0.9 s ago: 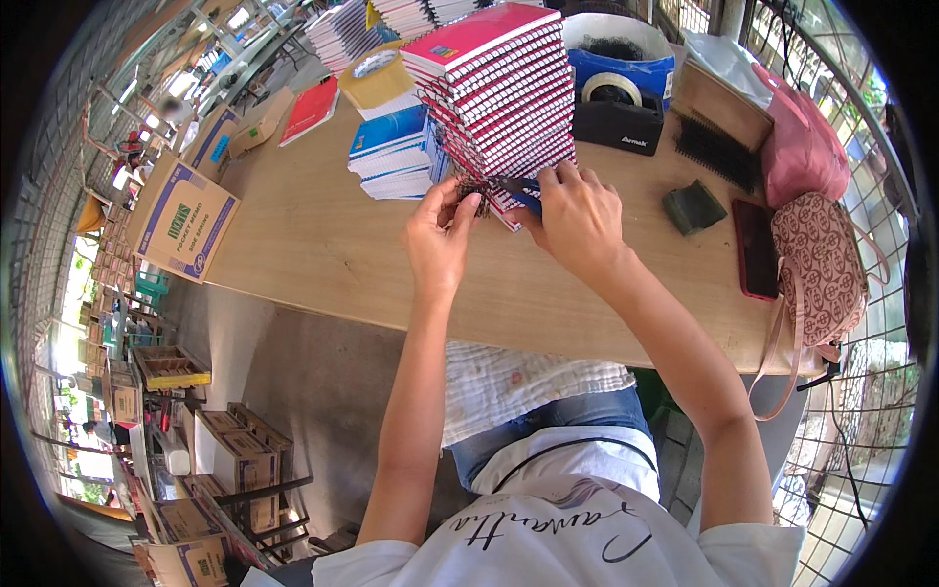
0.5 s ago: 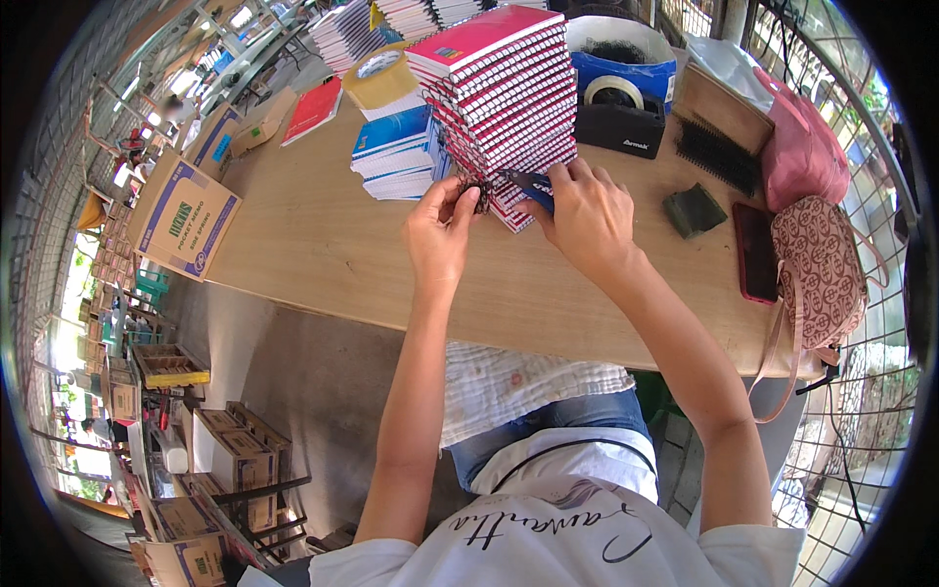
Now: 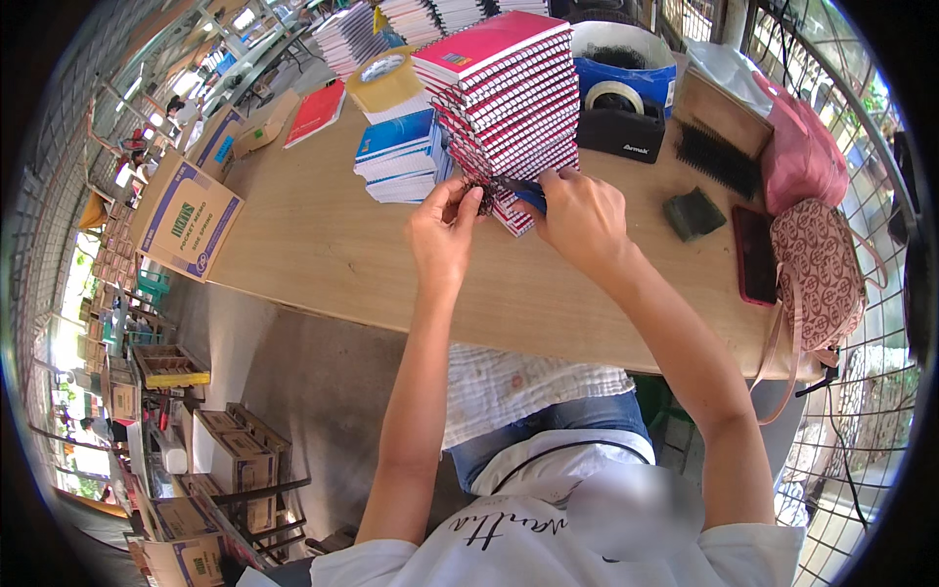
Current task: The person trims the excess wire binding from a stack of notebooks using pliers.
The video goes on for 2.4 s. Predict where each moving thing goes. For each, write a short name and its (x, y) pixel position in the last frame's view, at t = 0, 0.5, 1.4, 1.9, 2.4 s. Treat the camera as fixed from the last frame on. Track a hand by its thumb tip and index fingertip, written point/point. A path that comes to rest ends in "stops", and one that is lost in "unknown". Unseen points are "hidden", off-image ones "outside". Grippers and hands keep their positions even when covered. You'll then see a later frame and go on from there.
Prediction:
blue-handled cutting pliers: (525, 192) (527, 184) (587, 184) (703, 230) (675, 227)
bunch of black wire offcuts: (481, 198) (479, 193) (474, 199) (647, 121) hidden
left hand: (476, 189)/(472, 178) (476, 182)/(469, 172) (465, 186)/(460, 177) (634, 111)/(639, 110) (600, 253)/(595, 217)
right hand: (525, 213)/(553, 194) (523, 206)/(558, 196) (559, 195)/(592, 195) (727, 221)/(693, 206) (649, 223)/(654, 216)

